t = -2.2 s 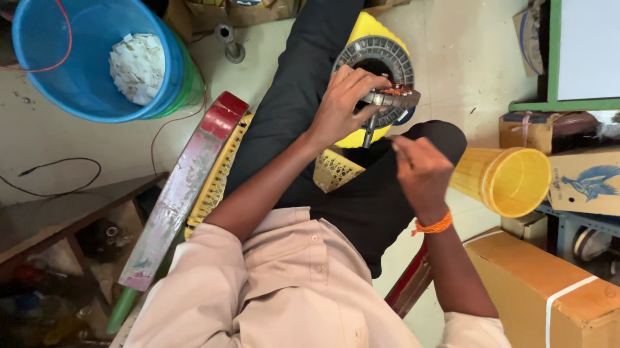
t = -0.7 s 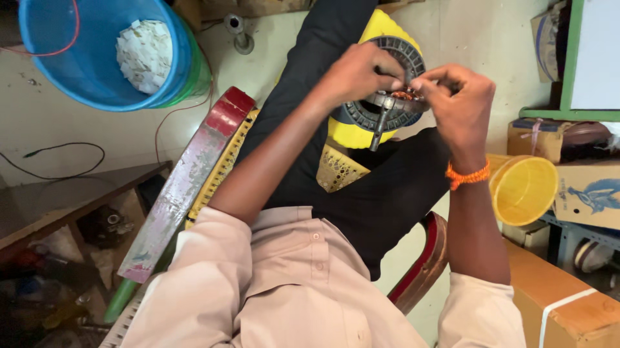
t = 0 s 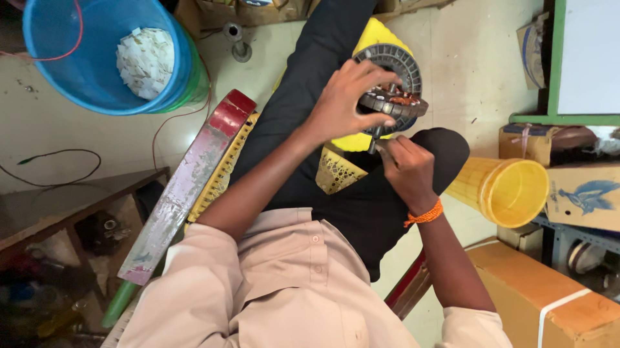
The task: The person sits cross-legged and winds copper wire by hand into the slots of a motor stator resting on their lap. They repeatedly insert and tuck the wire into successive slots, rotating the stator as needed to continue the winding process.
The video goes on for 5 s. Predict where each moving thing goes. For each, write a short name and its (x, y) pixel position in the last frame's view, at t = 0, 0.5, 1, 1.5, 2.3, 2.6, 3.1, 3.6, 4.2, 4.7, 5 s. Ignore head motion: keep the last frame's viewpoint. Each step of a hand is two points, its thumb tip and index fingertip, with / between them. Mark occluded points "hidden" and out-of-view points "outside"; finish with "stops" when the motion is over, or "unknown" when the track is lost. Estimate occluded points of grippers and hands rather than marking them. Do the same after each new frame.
thin copper winding wire: (378, 141) (416, 116) (409, 71) (397, 85) (373, 147) (410, 147) (411, 98) (411, 68) (394, 109) (392, 115) (374, 133)
left hand: (386, 118)/(391, 85) (380, 112)/(379, 91) (385, 119)/(379, 93) (389, 90)/(390, 79) (389, 103)/(394, 77) (386, 114)/(394, 90) (387, 114)/(388, 89) (392, 118)/(389, 90) (384, 93)/(392, 85) stops
right hand: (379, 148)/(381, 144) (421, 117)/(428, 118) (414, 72)/(421, 71) (403, 83)/(412, 79) (376, 152)/(379, 153) (411, 149)/(414, 145) (415, 99)/(421, 98) (414, 66)/(422, 64) (402, 110)/(403, 107) (396, 120)/(399, 114) (376, 139)/(378, 135)

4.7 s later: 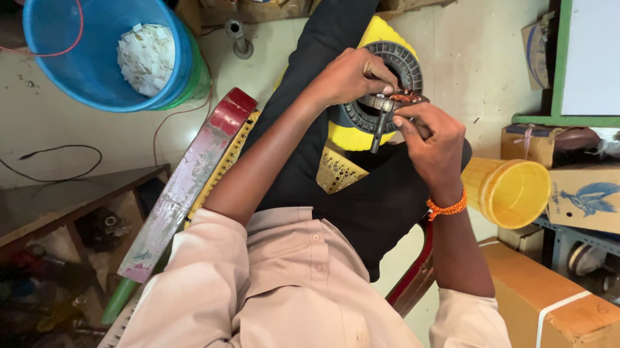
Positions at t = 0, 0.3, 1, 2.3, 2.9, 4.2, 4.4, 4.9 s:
thin copper winding wire: (394, 115) (375, 133) (425, 126) (428, 84) (403, 64) (373, 144) (400, 147) (421, 87)
left hand: (389, 91)/(398, 82) (388, 90)/(395, 81) (381, 114)/(380, 92) (384, 115)/(384, 94) (400, 93)/(387, 88) (384, 107)/(389, 83) (389, 116)/(388, 89) (383, 114)/(378, 91)
right hand: (398, 119)/(401, 114) (377, 139)/(379, 135) (431, 127)/(436, 127) (433, 83)/(439, 84) (405, 61)/(411, 57) (377, 147)/(378, 144) (405, 149)/(408, 146) (425, 87)/(430, 90)

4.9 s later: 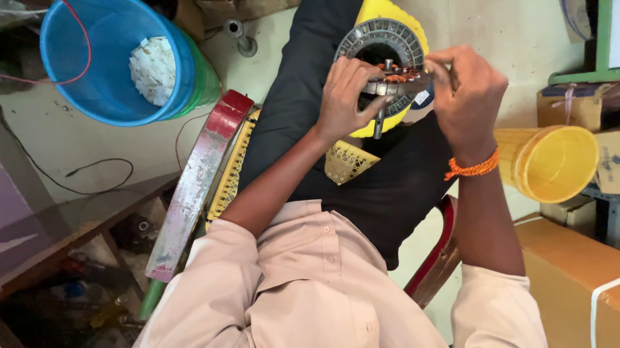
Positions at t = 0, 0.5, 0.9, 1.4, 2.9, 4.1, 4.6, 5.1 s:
thin copper winding wire: (424, 62) (406, 48) (398, 88) (386, 124) (414, 50) (427, 108) (413, 52) (404, 72)
left hand: (388, 96)/(379, 73) (405, 74)/(398, 49) (390, 79)/(399, 68) (393, 73)/(399, 64) (405, 67)/(407, 55) (388, 97)/(387, 72) (393, 100)/(389, 71) (401, 73)/(408, 64)
right hand: (429, 61)/(435, 63) (412, 47)/(422, 42) (406, 91)/(408, 84) (392, 129)/(389, 128) (418, 45)/(429, 46) (431, 108)/(436, 109) (418, 51)/(423, 49) (408, 69)/(416, 68)

